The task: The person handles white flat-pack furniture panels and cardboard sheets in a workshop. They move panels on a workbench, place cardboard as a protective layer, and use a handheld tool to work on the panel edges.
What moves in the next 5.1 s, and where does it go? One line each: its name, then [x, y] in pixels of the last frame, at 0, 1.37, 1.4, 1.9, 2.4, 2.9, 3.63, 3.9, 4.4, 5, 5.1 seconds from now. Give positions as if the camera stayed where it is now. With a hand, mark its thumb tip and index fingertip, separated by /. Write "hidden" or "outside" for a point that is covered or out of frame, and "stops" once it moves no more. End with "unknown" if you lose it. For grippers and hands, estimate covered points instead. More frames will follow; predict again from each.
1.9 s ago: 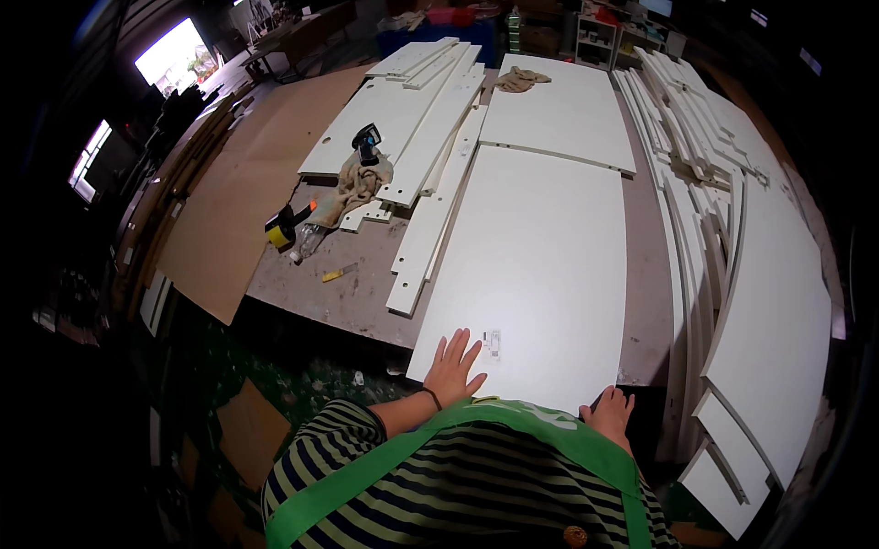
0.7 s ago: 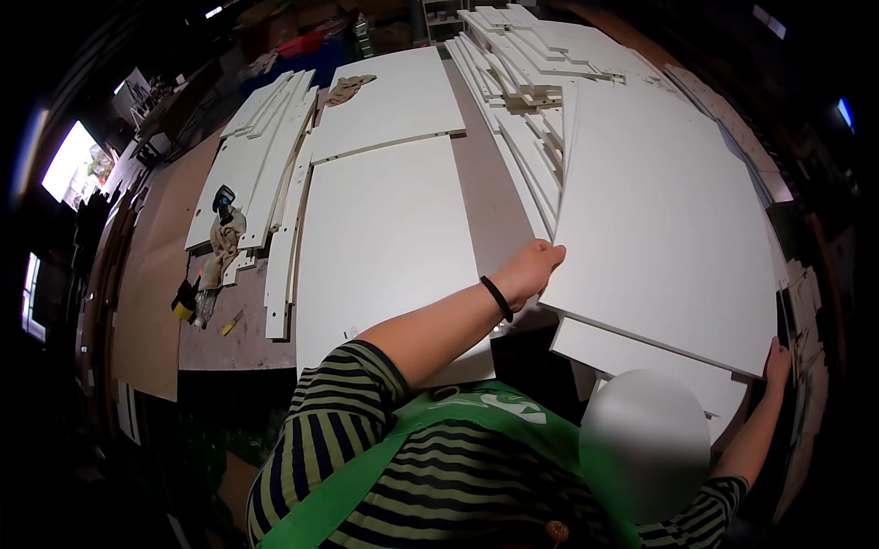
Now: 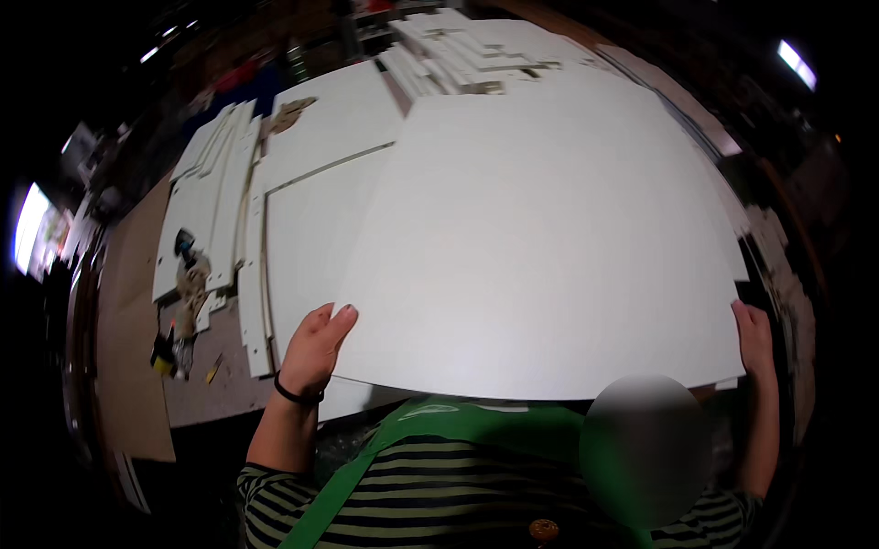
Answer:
wide white panel: [543, 240] [299, 176] [302, 174] [324, 144] [287, 150] stops
rectangular white panel: [627, 322] [627, 322] [627, 322] [627, 322] [630, 229] [607, 226] [427, 284] [368, 286] [362, 289] [386, 342] [386, 342]
left hand: [348, 307]/[362, 321] [303, 237]/[320, 242] [306, 235]/[322, 240] [335, 195]/[349, 195] [502, 250]/[510, 264] [524, 244]/[524, 266] [321, 373]/[341, 377] [287, 390]/[306, 394] [326, 371]/[318, 373] [555, 231]/[548, 243] [545, 236]/[543, 244]
right hand: [737, 298]/[732, 324] [452, 170]/[471, 168] [448, 171]/[466, 165] [570, 206]/[574, 191] [709, 309]/[715, 314] [680, 303]/[683, 312] [555, 326]/[559, 332] [459, 319]/[478, 327] [457, 310]/[473, 307] [700, 296]/[702, 287] [702, 295]/[709, 286]

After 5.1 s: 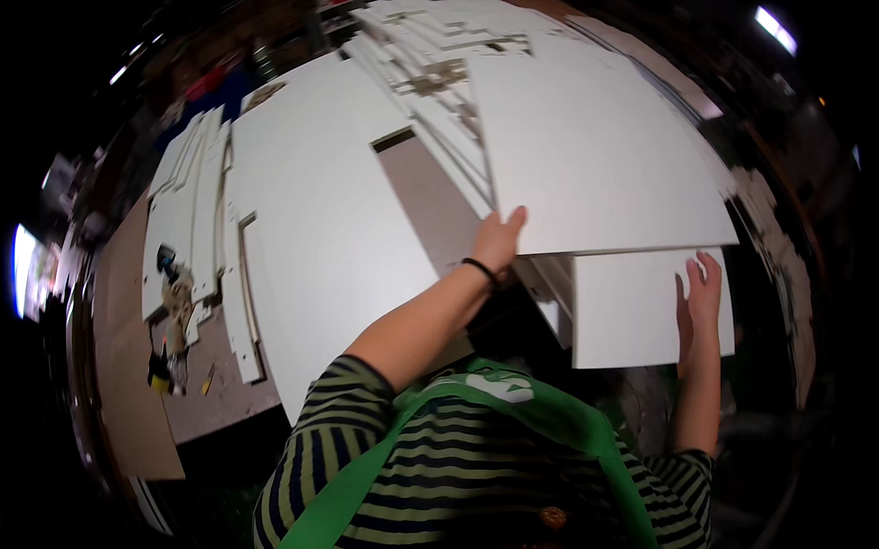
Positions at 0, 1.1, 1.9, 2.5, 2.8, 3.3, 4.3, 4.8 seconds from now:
wide white panel: [597, 158] [381, 253] [334, 213] [326, 172] stops
long white panel: hidden [572, 138] [572, 138] [638, 205] [656, 251] [500, 257] [196, 516] [144, 496]
left hand: [520, 209]/[519, 217] [230, 365]/[246, 365] [230, 320]/[240, 332] [278, 287]/[283, 288] [513, 272]/[508, 283] [284, 268]/[274, 296] outside outside
right hand: [693, 262]/[700, 252] [606, 237]/[603, 257] [443, 197]/[463, 189] [716, 307]/[735, 312] [704, 318]/[698, 337] [536, 417]/[510, 419] [239, 464]/[234, 450] [156, 455]/[160, 453]

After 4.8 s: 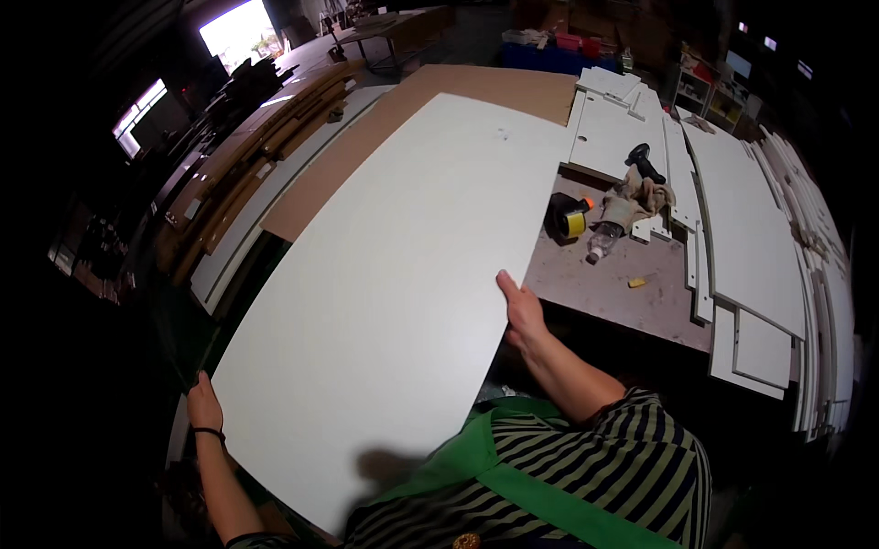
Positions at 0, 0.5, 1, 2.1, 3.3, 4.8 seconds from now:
long white panel: [391, 295] [364, 219] [400, 181] [415, 190] [420, 164] [420, 164]
black handheld barcode scanner: [644, 163] [644, 163] [644, 163] [644, 163] [644, 163] [478, 96]
left hand: [201, 373]/[210, 393] [221, 256]/[221, 276] [310, 244]/[310, 221] [320, 249]/[314, 234] [411, 269]/[427, 242] [444, 233]/[441, 215]
right hand: [502, 278]/[491, 280] [439, 195]/[434, 200] [421, 227]/[433, 203] [403, 279]/[422, 254] [630, 195]/[633, 188] [478, 92]/[476, 100]

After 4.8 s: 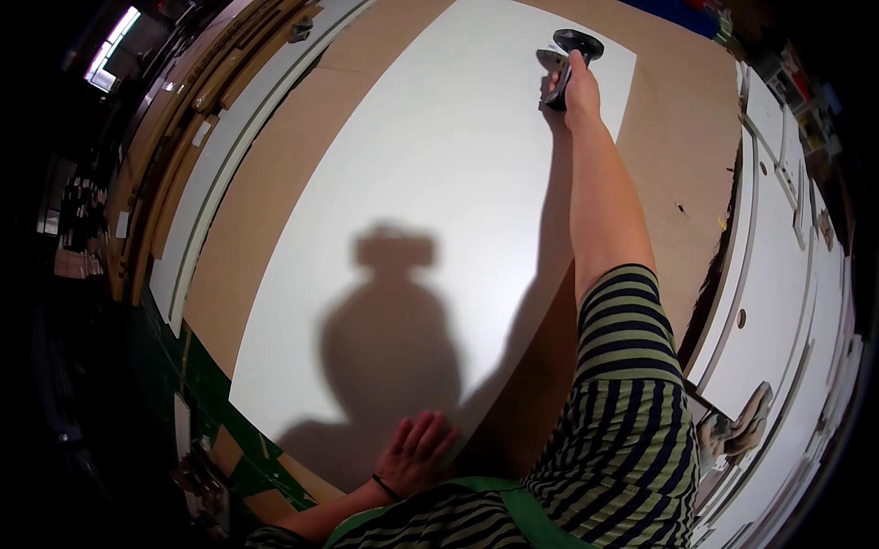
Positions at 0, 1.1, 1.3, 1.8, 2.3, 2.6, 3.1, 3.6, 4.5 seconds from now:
black handheld barcode scanner: [571, 62] [548, 58] [549, 58] [550, 56] [543, 54] [531, 105] [649, 516] [656, 520] [663, 525]
left hand: [454, 462]/[453, 429] [443, 470]/[439, 439] [444, 471]/[440, 439] [440, 468]/[434, 436] [430, 462]/[427, 433] [438, 462]/[431, 430] [439, 443]/[440, 415] [582, 461]/[588, 435] [699, 342]/[688, 308]
right hand: [574, 51]/[562, 65] [555, 50]/[538, 64] [556, 50]/[539, 64] [559, 50]/[539, 62] [551, 49]/[535, 66] [539, 104]/[520, 110] [620, 535]/[622, 510] [632, 528]/[662, 524] [756, 390]/[767, 379]

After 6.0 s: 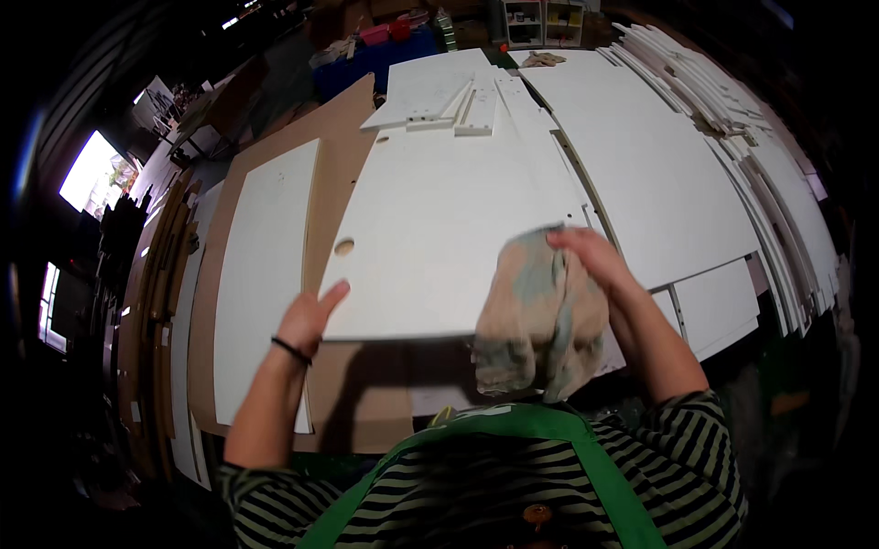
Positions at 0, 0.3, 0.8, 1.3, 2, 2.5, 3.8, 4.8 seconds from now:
white door panel with hinge holes: [446, 226] [363, 369] [280, 389] [235, 368] [241, 372] [272, 375] [322, 389] [283, 365]
beige cleaning rag: [540, 313] [439, 507] [327, 498] [331, 452] [300, 437] [238, 447] [252, 434] [272, 471]
yellow utility knife: hidden [443, 193] [373, 260] [416, 260] [465, 260] stops
left hand: [343, 291]/[349, 309] [234, 413]/[251, 421] [148, 402]/[150, 408] [106, 452]/[120, 451] [183, 455]/[198, 467] [247, 496]/[258, 485] outside/[295, 548] [267, 507]/[272, 502]
right hand: [552, 243]/[547, 254] [471, 467]/[464, 458] [338, 440]/[339, 434] [308, 411]/[311, 413] [277, 405]/[288, 411] [235, 481]/[217, 464] [267, 453]/[253, 443] [291, 474]/[280, 480]

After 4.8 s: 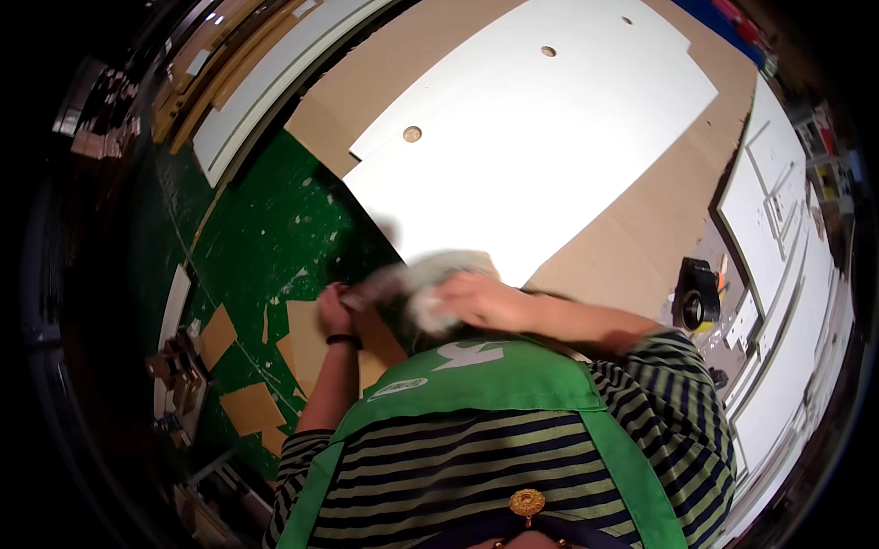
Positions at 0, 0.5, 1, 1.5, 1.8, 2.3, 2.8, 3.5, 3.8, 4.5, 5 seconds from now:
white door panel with hinge holes: [515, 165] [534, 137] [578, 167] [447, 55] [513, 92] [515, 83] [522, 87] [529, 93] stops
black handheld barcode scanner: [717, 379] [717, 379] [717, 379] [717, 379] [717, 379] [717, 379] [717, 379] [717, 379] [717, 379] [754, 236] [573, 57]
beige cleaning rag: [433, 288] [677, 303] [677, 303] [677, 303] [677, 303] [677, 303] [677, 303] [677, 303] [677, 303] [677, 303] hidden
left hand: [326, 285]/[336, 281] [386, 180]/[378, 156] [429, 251]/[431, 207] [271, 85]/[286, 71] [371, 144]/[371, 130] [378, 119]/[382, 112] [380, 124]/[385, 117] [376, 114]/[379, 123] [371, 102]/[364, 108] [527, 228]/[523, 188] [534, 232]/[530, 194]
right hand: [460, 313]/[438, 310] [546, 306]/[542, 314] [551, 324]/[548, 324] [403, 206]/[427, 166] [459, 225]/[491, 194] [439, 209]/[486, 174] [440, 223]/[486, 186] [454, 234]/[484, 195] [670, 318]/[678, 311] [736, 237]/[733, 238] [570, 48]/[563, 65]

